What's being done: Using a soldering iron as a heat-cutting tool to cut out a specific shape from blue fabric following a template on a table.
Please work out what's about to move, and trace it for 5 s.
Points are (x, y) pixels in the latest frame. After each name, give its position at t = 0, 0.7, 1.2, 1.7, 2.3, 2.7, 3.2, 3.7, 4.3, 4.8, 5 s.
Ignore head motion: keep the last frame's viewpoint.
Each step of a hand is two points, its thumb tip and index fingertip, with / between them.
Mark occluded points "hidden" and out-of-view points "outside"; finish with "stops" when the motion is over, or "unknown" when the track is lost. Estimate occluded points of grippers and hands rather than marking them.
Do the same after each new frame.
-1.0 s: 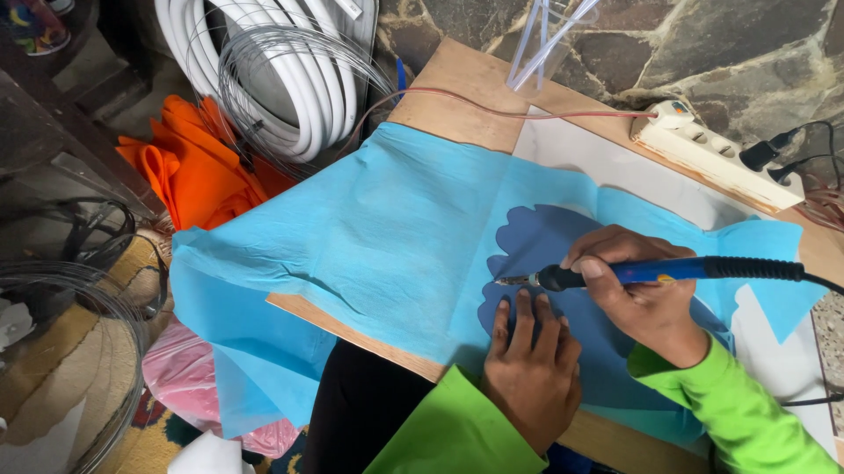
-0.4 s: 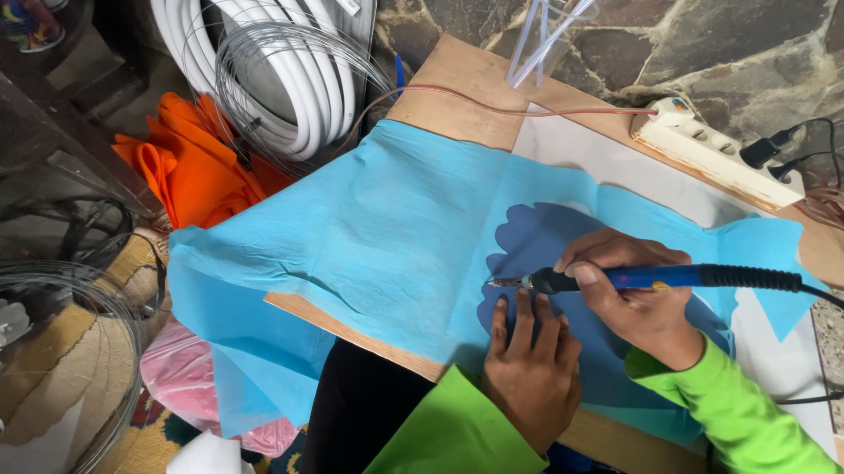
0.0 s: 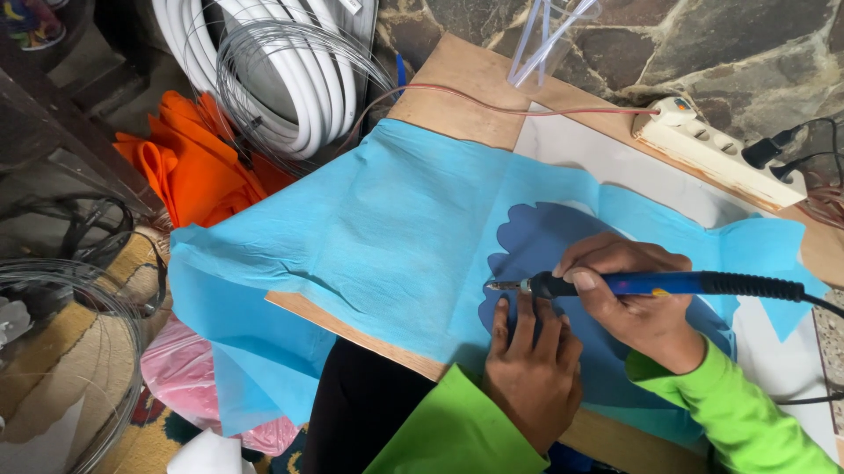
blue and black soldering iron: (636, 283) (642, 269) (647, 266) (645, 274) (638, 289) (639, 293) (643, 295) (634, 305) (642, 294) stops
left hand: (576, 354)/(565, 323) (577, 351)/(565, 322) (575, 350)/(564, 320) (580, 376)/(566, 317) (582, 376)/(564, 316) (582, 375)/(564, 313) (582, 377)/(563, 314) (582, 378)/(564, 316) (576, 360)/(564, 328) stops
right hand: (576, 266)/(581, 279) (584, 253)/(589, 270) (589, 249)/(592, 268) (587, 253)/(590, 270) (579, 268)/(582, 281) (577, 273)/(582, 284) (579, 273)/(585, 291) (570, 281)/(579, 293) (577, 274)/(582, 291) (574, 281)/(578, 295) (572, 281)/(579, 295)

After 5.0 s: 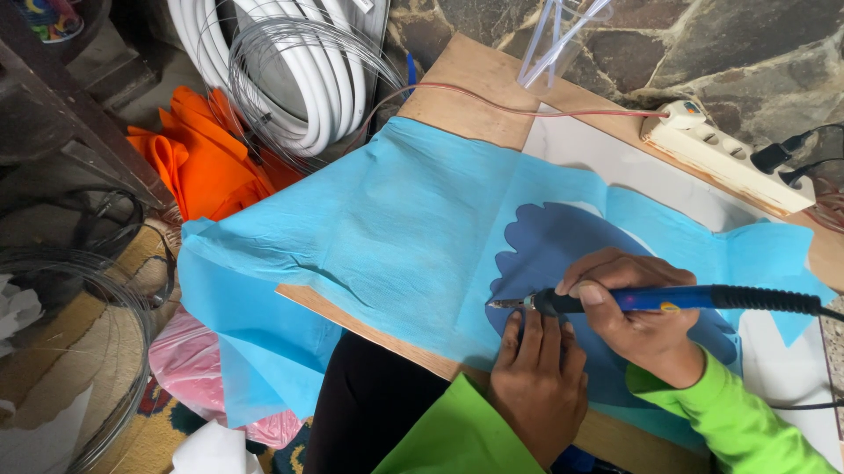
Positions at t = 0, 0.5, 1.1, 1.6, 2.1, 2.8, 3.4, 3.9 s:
blue and black soldering iron: (648, 299) (649, 299) (651, 303) (649, 317) (651, 327) (646, 322) (650, 332) (648, 332)
right hand: (582, 281)/(587, 295) (586, 275)/(593, 290) (585, 279)/(594, 297) (580, 294)/(584, 308) (578, 305)/(584, 317) (578, 295)/(586, 313) (579, 306)/(584, 319) (579, 306)/(590, 322)

